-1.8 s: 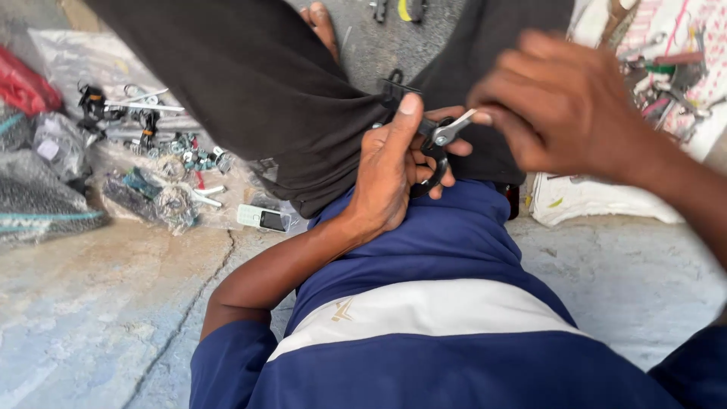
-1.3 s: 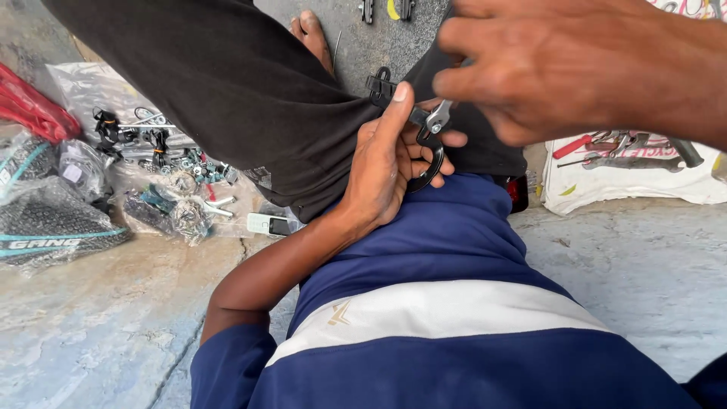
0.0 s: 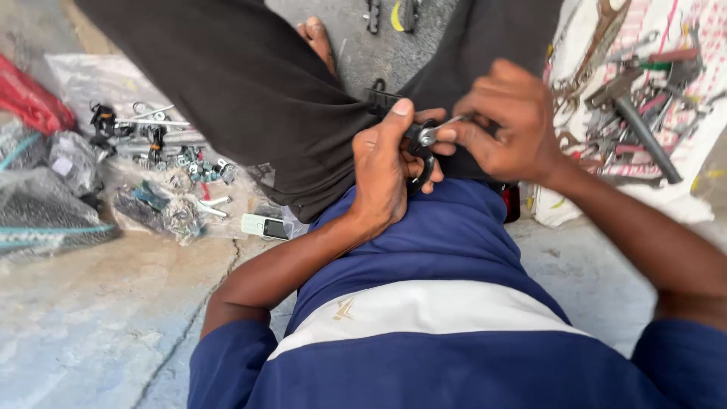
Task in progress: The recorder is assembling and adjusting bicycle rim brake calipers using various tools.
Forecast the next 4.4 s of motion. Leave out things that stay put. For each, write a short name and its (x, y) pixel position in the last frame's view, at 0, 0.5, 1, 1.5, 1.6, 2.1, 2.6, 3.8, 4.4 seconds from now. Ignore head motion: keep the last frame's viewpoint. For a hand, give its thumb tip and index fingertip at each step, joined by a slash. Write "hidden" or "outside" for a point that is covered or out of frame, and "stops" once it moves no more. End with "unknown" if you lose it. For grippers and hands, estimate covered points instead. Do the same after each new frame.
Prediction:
small silver open-end wrench: (445, 127) (414, 70) (378, 5) outside outside outside outside (466, 30) outside
black rim brake caliper: (413, 142) (336, 100) outside outside outside outside outside hidden hidden
black rim brake caliper: (390, 11) (390, 11) outside outside outside outside outside (202, 75) (261, 61)
left hand: (397, 106)/(440, 119) (334, 13)/(347, 60) outside outside outside (363, 54)/outside (356, 36)/outside (371, 16)/(427, 10) (381, 24)/(438, 7)
right hand: (449, 133)/(466, 120) outside outside outside outside outside (483, 5)/(474, 26) (451, 36)/(458, 18) outside

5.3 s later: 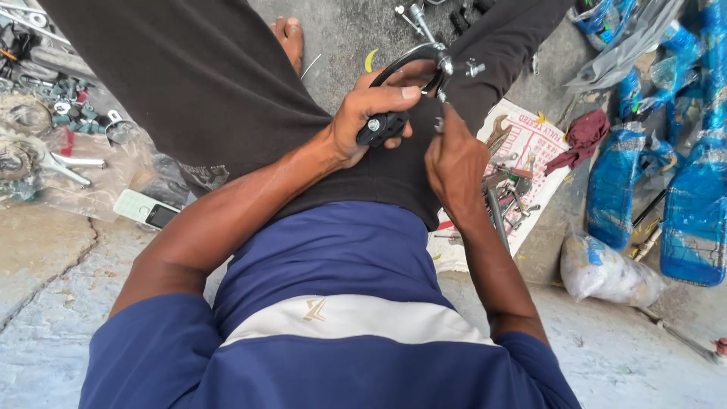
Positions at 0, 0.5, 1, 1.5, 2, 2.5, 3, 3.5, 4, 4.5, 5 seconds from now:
small silver open-end wrench: (440, 126) (512, 86) (507, 105) (518, 86) (514, 87) (505, 96) (466, 142) (458, 144) (463, 142) (481, 142) (471, 138)
black rim brake caliper: (411, 86) (416, 91) (420, 89) (425, 103) (424, 105) (427, 111) (434, 143) (430, 134) stops
left hand: (412, 91)/(435, 69) (414, 103)/(440, 76) (415, 107)/(443, 78) (419, 132)/(445, 85) (421, 140)/(445, 87) (423, 144)/(446, 93) (442, 155)/(439, 137) (441, 142)/(438, 142) (437, 146)/(437, 137) stops
right hand: (452, 134)/(458, 96) (499, 69)/(498, 68) (496, 84)/(491, 77) (485, 96)/(484, 89) (485, 97)/(484, 88) (486, 100)/(484, 93) (454, 145)/(451, 144) (451, 142)/(452, 144) (453, 144)/(452, 144) (465, 139)/(459, 135) (457, 142)/(453, 147)

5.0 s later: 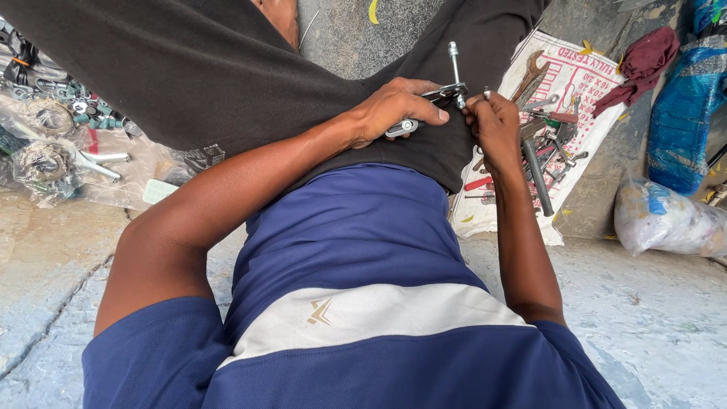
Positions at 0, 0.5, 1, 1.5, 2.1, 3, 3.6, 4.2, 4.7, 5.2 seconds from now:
small silver open-end wrench: (486, 97) (488, 98) (485, 94) (499, 54) (486, 65) (474, 79) (474, 79) (470, 93) (475, 72) (468, 85)
black rim brake caliper: (436, 100) (437, 99) (436, 102) (422, 84) (417, 89) (422, 90) (425, 90) (427, 83) (424, 74) (430, 85)
left hand: (440, 115)/(444, 96) (439, 115)/(444, 98) (439, 117)/(450, 100) (432, 93)/(443, 77) (428, 100)/(443, 87) (424, 108)/(453, 75) (424, 113)/(452, 73) (433, 106)/(447, 55) (425, 97)/(449, 47) (426, 114)/(448, 57)
right hand: (470, 103)/(465, 109) (473, 103)/(466, 101) (472, 89)/(469, 110) (500, 72)/(471, 56) (502, 75)/(490, 67) (474, 76)/(475, 71) (476, 80)/(475, 74) (460, 81)/(480, 71) (472, 73)/(470, 74) (474, 86)/(457, 102)

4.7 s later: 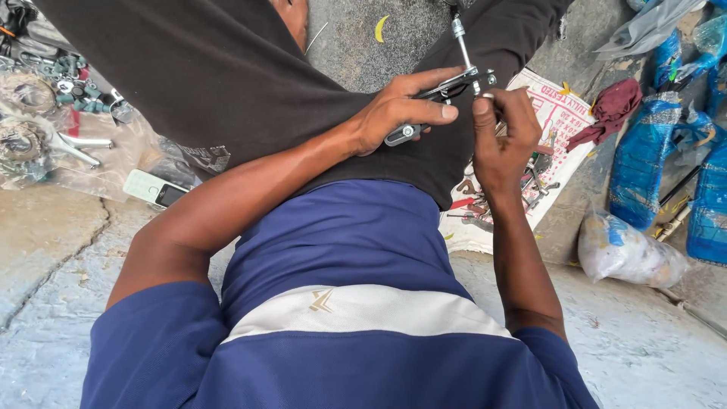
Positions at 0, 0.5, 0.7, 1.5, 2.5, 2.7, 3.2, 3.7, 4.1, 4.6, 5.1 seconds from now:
small silver open-end wrench: (488, 97) (480, 108) (479, 108) (502, 77) (424, 182) (518, 99) (427, 133) (430, 125) (418, 136) (417, 133) (431, 127)
black rim brake caliper: (443, 93) (448, 104) (445, 104) (445, 112) (390, 129) (392, 146) (374, 141) (379, 140) (372, 144) (367, 145) (381, 142)
left hand: (445, 114)/(467, 71) (443, 129)/(465, 81) (435, 137)/(467, 81) (440, 80)/(449, 96) (419, 197)/(416, 178) (422, 173)/(419, 131) (414, 146)/(413, 129) (383, 85)/(405, 122) (388, 87)/(406, 122) (385, 89)/(401, 122) (391, 94)/(410, 127)
right hand: (487, 97)/(483, 98) (486, 109)/(468, 122) (498, 104)/(471, 121) (473, 111)/(461, 89) (441, 182)/(431, 173) (479, 129)/(489, 110) (432, 137)/(429, 113) (412, 132)/(419, 123) (409, 140)/(421, 121) (404, 136)/(418, 125) (460, 127)/(444, 111)

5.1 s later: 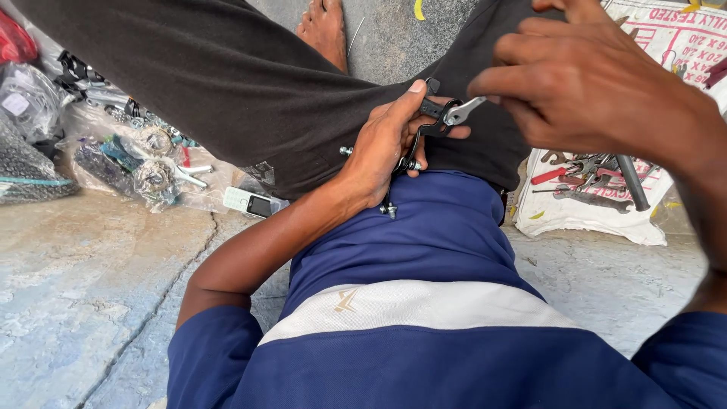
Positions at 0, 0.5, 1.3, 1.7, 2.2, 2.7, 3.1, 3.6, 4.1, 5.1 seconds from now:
small silver open-end wrench: (470, 107) (461, 130) (473, 123) (467, 115) (483, 116) (505, 124) (476, 126) (470, 114) (473, 85) (457, 127)
black rim brake caliper: (420, 134) (418, 132) (428, 127) (425, 128) (434, 132) (430, 133) (444, 137) (419, 118) (409, 140) (425, 121)
left hand: (416, 84)/(455, 110) (411, 85)/(450, 108) (417, 81)/(454, 102) (420, 87)/(456, 111) (431, 87)/(464, 117) (431, 88)/(462, 115) (453, 92)/(473, 128) (412, 68)/(442, 95) (355, 73)/(359, 53) (423, 85)/(448, 107)
right hand: (504, 99)/(482, 85) (485, 131)/(489, 127) (482, 134)/(485, 128) (489, 116)/(489, 102) (496, 117)/(509, 101) (500, 129)/(512, 124) (495, 132)/(506, 115) (476, 106)/(482, 113) (469, 107)/(449, 116) (462, 136)/(452, 139)

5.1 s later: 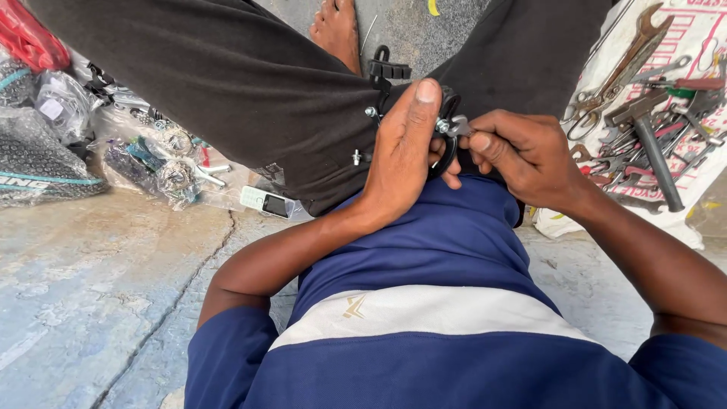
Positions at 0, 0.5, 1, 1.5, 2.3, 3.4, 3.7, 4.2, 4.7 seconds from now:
small silver open-end wrench: (468, 128) (476, 115) (485, 100) (470, 102) (487, 98) (495, 102) (497, 103) (471, 107) (506, 114)
black rim brake caliper: (432, 125) (429, 120) (434, 109) (439, 109) (443, 111) (448, 117) (454, 114) (453, 120) (462, 121)
left hand: (426, 88)/(457, 109) (461, 81)/(487, 93) (417, 52)/(462, 79) (424, 84)/(455, 76) (424, 62)/(475, 70) (423, 70)/(466, 110) (437, 67)/(484, 85) (442, 73)/(476, 113) (455, 74)/(494, 106)
right hand: (473, 139)/(463, 141) (546, 107)/(525, 88) (467, 110)/(466, 97) (456, 101)/(468, 93) (464, 102)/(478, 94) (506, 109)/(496, 73) (517, 111)/(510, 97) (516, 98)/(494, 81) (515, 123)/(541, 104)

